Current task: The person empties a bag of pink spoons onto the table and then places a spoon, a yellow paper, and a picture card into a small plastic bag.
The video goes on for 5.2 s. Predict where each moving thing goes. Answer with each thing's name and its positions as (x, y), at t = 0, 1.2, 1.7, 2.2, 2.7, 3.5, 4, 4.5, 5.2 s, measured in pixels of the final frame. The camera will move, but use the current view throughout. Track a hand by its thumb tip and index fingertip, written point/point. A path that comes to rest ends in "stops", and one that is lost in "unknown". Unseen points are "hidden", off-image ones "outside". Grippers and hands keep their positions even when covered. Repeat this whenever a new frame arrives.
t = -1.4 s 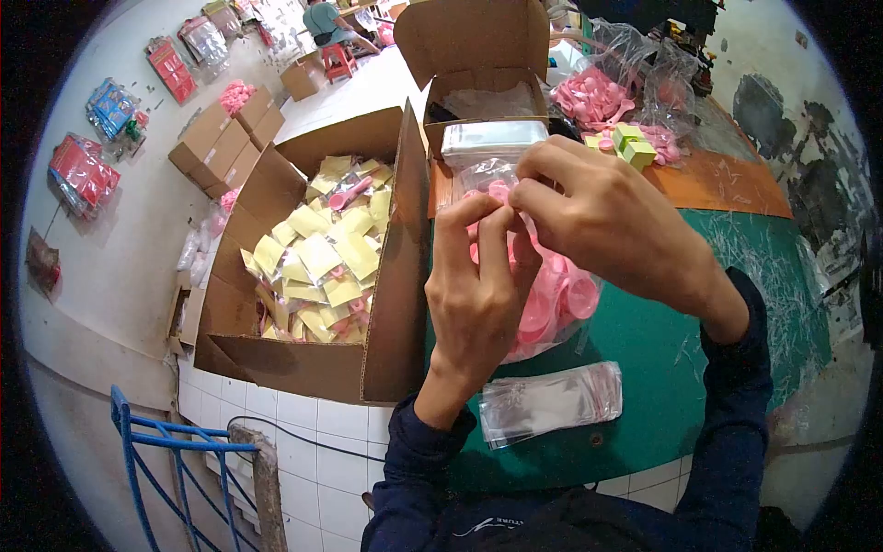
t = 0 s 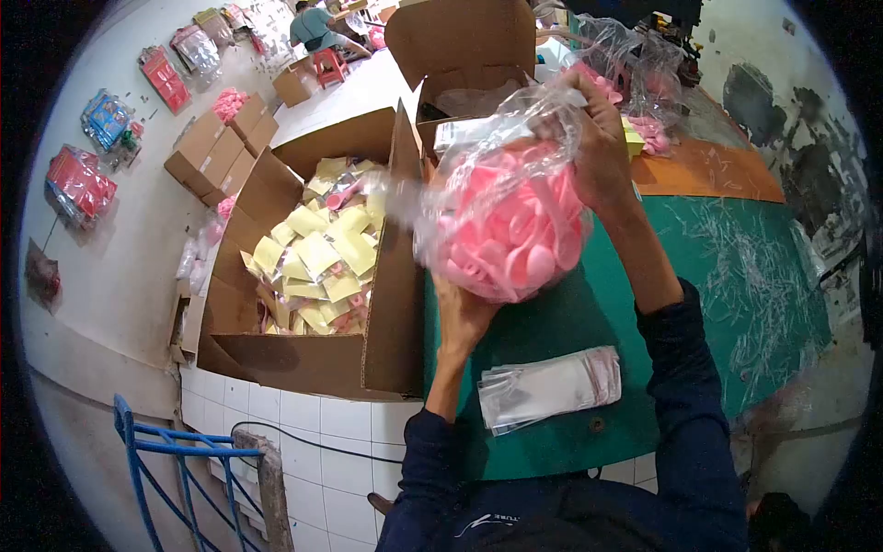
clear plastic bag of pink spoons: (505, 214) (503, 241) (487, 236) (482, 249) stops
small bunch of pink spoons: hidden hidden hidden hidden (571, 286) (591, 274) (672, 214) stops
small bunch of pink spoons: hidden hidden hidden hidden hidden hidden hidden (587, 267) (655, 263)
left hand: (505, 302)/(470, 249) (452, 212)/(418, 206) (439, 207)/(390, 208) (442, 228)/(392, 237) (447, 229)/(396, 247) stops
right hand: (560, 97)/(549, 87) (562, 315)/(574, 244) (558, 322)/(554, 270) (619, 320)/(597, 289) (570, 316)/(558, 291) (585, 293)/(592, 266) (674, 222)/(672, 208) (596, 277)/(597, 267) (655, 278)/(660, 270)

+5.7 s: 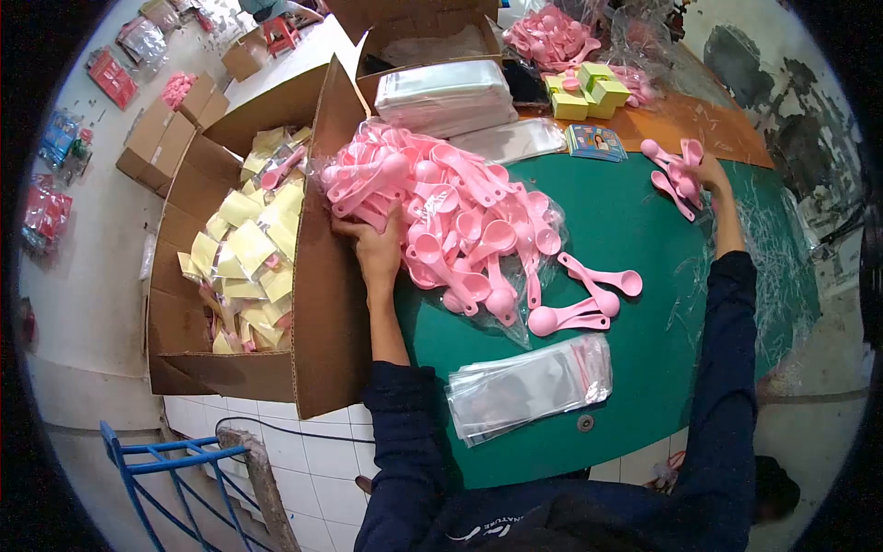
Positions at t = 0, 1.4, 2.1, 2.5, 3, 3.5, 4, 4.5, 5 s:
small bunch of pink spoons: (586, 298) (664, 150) (673, 151) (673, 151) (673, 151) (673, 151) (673, 151) (673, 151) hidden
small bunch of pink spoons: hidden hidden (562, 274) (570, 269) (589, 268) (594, 271) (563, 256) (663, 197) (684, 171)
right hand: (683, 169)/(691, 159) (658, 166)/(659, 146) (581, 305)/(569, 262) (576, 297)/(575, 250) (616, 284)/(610, 258) (618, 290)/(620, 267) (568, 266)/(575, 246) (665, 206)/(668, 194) (569, 288)/(554, 264)

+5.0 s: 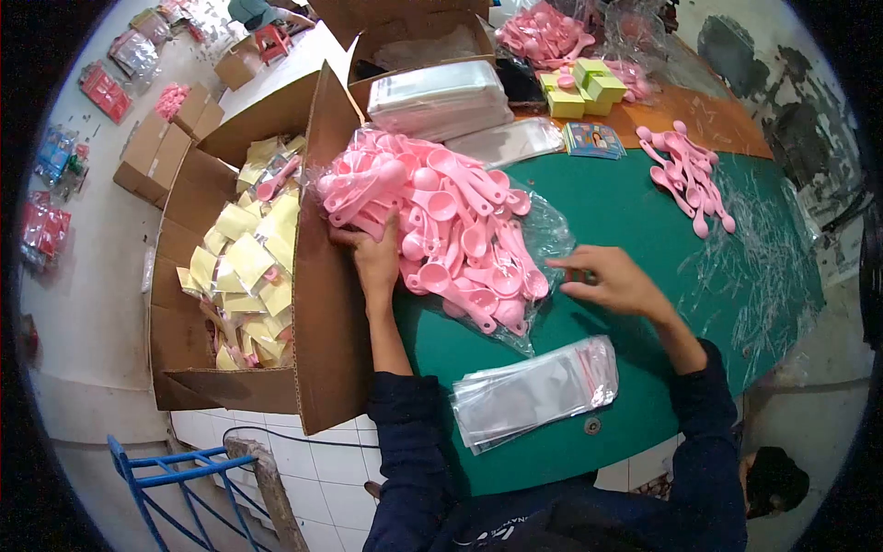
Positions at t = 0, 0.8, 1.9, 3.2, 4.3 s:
small bunch of pink spoons: hidden (523, 275) (569, 290) (684, 168) (684, 168)
bunch of pink spoons: hidden hidden hidden (504, 285) (624, 293)
right hand: (571, 292)/(555, 268) (524, 304)/(520, 247) (562, 299)/(579, 251) (529, 294)/(512, 273) (661, 318)/(644, 275)

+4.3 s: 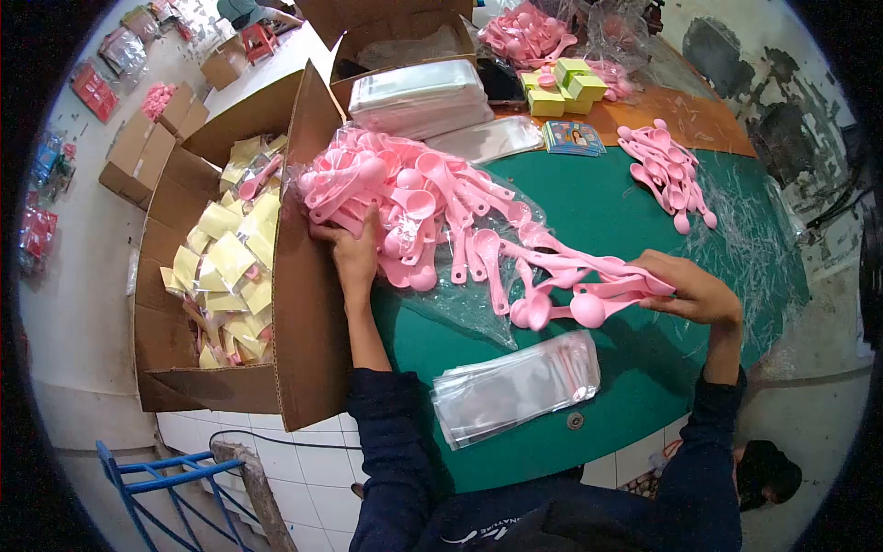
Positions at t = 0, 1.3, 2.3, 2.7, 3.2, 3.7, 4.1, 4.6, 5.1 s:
bunch of pink spoons: (600, 283) (670, 141) (663, 155) hidden hidden hidden hidden hidden hidden
small bunch of pink spoons: hidden (555, 257) (542, 264) (612, 231) (655, 154) hidden hidden hidden hidden
bunch of pink spoons: hidden (478, 258) (478, 258) (478, 258) (478, 258) (479, 271) (508, 280) (541, 291) (603, 260)
right hand: (641, 311)/(623, 267) (667, 141)/(665, 127) (565, 295)/(540, 256) (629, 262)/(608, 230) (592, 292)/(565, 281) (496, 272)/(460, 259) (519, 270)/(506, 254) (560, 300)/(549, 281) (601, 245)/(591, 245)

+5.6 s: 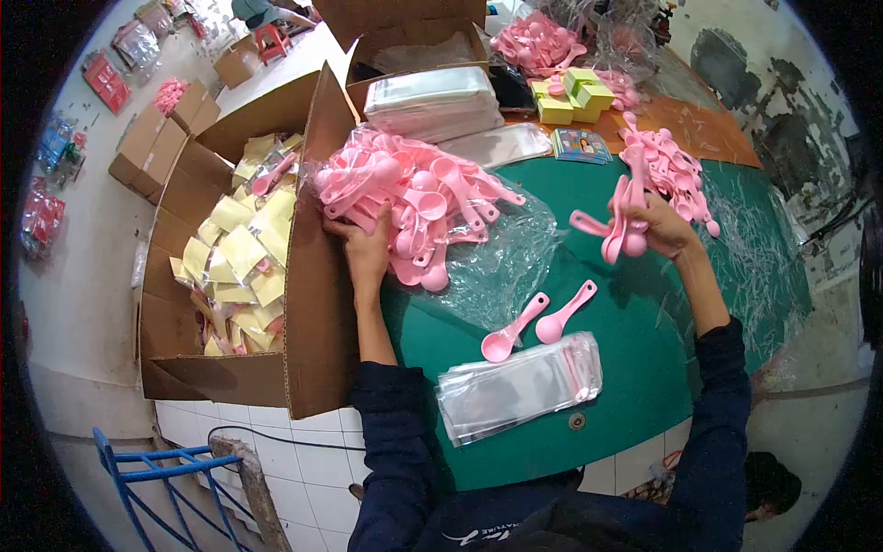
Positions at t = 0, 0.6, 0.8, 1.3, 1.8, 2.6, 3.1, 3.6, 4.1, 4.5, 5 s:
bunch of pink spoons: (624, 215) (667, 163) (673, 165) hidden hidden hidden hidden hidden hidden hidden hidden
small bunch of pink spoons: (538, 323) (538, 323) (538, 323) (536, 324) (521, 325) (534, 300) (530, 328) (546, 327) (662, 144) (651, 157) hidden
bunch of pink spoons: hidden hidden hidden hidden hidden hidden hidden hidden (460, 258) (459, 260) (510, 282)
right hand: (625, 204)/(614, 204) (660, 144)/(656, 143) (672, 139)/(678, 135) (582, 307)/(565, 295) (543, 293)/(522, 270) (576, 290)/(555, 270) (574, 331)/(530, 310) (578, 338)/(547, 307) (667, 158)/(668, 135) (498, 287)/(464, 270) (513, 291)/(485, 270)

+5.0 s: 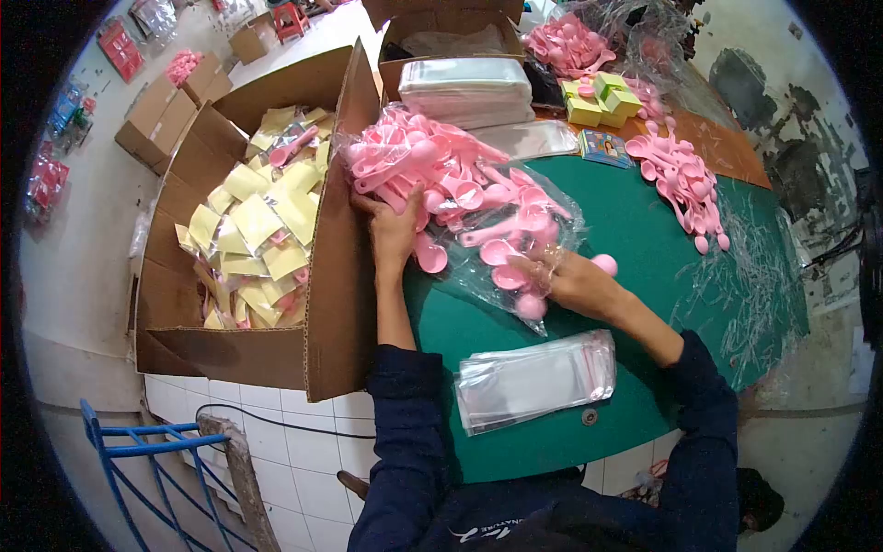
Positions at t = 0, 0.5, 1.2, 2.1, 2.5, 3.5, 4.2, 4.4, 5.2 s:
bunch of pink spoons: (538, 273) (606, 256) (686, 141) (684, 166) hidden hidden hidden hidden hidden
small bunch of pink spoons: hidden hidden (535, 238) (545, 249) (526, 236) (684, 166) hidden hidden hidden
small bunch of pink spoons: hidden hidden hidden hidden hidden hidden (525, 261) (538, 257) (541, 241)
right hand: (542, 283)/(516, 259) (617, 240)/(603, 218) (689, 137)/(685, 122) (580, 282)/(573, 261) (542, 250)/(537, 221) (608, 271)/(589, 259) (549, 294)/(528, 251) (548, 300)/(537, 234) (525, 235)/(530, 226)

